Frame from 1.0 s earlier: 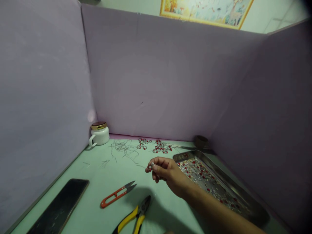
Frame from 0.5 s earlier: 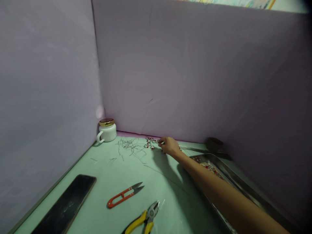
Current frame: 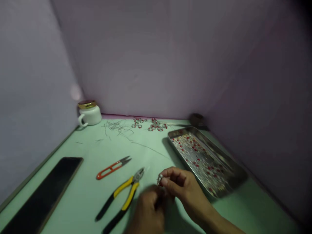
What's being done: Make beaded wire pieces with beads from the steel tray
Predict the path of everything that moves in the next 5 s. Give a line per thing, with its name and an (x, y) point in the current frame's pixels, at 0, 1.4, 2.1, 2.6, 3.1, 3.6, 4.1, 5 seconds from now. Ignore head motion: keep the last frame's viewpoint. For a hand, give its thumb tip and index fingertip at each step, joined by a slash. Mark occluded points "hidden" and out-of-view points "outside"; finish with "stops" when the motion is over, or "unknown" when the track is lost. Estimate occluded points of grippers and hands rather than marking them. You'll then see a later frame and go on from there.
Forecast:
small beaded wire piece: (160, 179) (172, 205) (169, 200) (170, 204) (171, 204) (171, 205) (171, 205) (170, 201)
left hand: (165, 196)/(169, 204) (171, 206)/(171, 207) (169, 202)/(166, 202) (172, 207)/(169, 206) (173, 209)/(168, 207) (173, 210)/(168, 209) (174, 212)/(169, 211) (173, 205)/(168, 203)
right hand: (158, 180)/(158, 180) (173, 208)/(174, 209) (172, 206)/(168, 197) (173, 207)/(171, 201) (173, 210)/(172, 202) (173, 211)/(173, 204) (173, 212)/(173, 205) (172, 207)/(170, 201)

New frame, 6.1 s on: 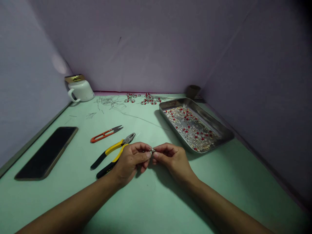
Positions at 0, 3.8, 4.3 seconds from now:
thin bent wire: hidden (116, 105) (134, 118)
left hand: (153, 154)/(152, 152) (150, 160)/(155, 158) (143, 153)/(146, 150)
right hand: (152, 155)/(154, 151) (120, 94)/(124, 99) (143, 126)/(147, 129)

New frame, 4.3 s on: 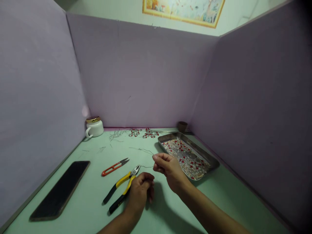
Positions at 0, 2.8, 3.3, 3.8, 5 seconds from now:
long thin wire strand: hidden hidden hidden (142, 157) (154, 201)
right hand: (153, 157)/(155, 159) (121, 119)/(122, 120) (126, 120)/(127, 120) (135, 143)/(138, 147) (155, 185)/(154, 189)

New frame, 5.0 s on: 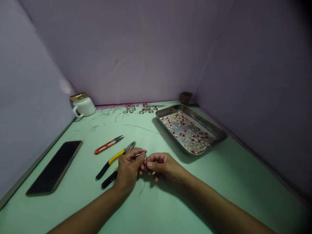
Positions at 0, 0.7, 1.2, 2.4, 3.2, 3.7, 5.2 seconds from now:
yellow and black pliers: (120, 157) (120, 157) (120, 157) (120, 157) (121, 157) (134, 162) (105, 141)
long thin wire strand: (144, 179) (158, 183) (154, 181) (146, 185) (162, 182) (163, 173) (157, 179)
left hand: (147, 153)/(145, 152) (147, 152)/(146, 156) (146, 153)/(145, 158) (158, 165)/(153, 174) (117, 174)/(120, 168) (137, 178)/(140, 167) (114, 155)/(113, 148)
right hand: (146, 164)/(146, 167) (147, 164)/(147, 166) (147, 163)/(147, 164) (151, 153)/(155, 159) (155, 149)/(158, 155) (162, 142)/(164, 148) (158, 145)/(157, 153)

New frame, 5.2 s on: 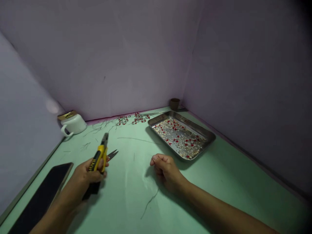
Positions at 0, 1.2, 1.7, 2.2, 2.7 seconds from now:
yellow and black pliers: (99, 159) (136, 178) (136, 179) (134, 178) (133, 181)
long thin wire strand: (156, 194) (163, 201) (164, 204) (164, 201) (157, 205)
left hand: (109, 174)/(107, 167) (127, 204)/(138, 194) (121, 213)/(143, 189) (120, 201)/(128, 191) (118, 215)/(139, 193)
right hand: (153, 157)/(154, 165) (153, 163)/(158, 165) (155, 162)/(158, 166) (155, 164)/(157, 169) (152, 162)/(153, 170)

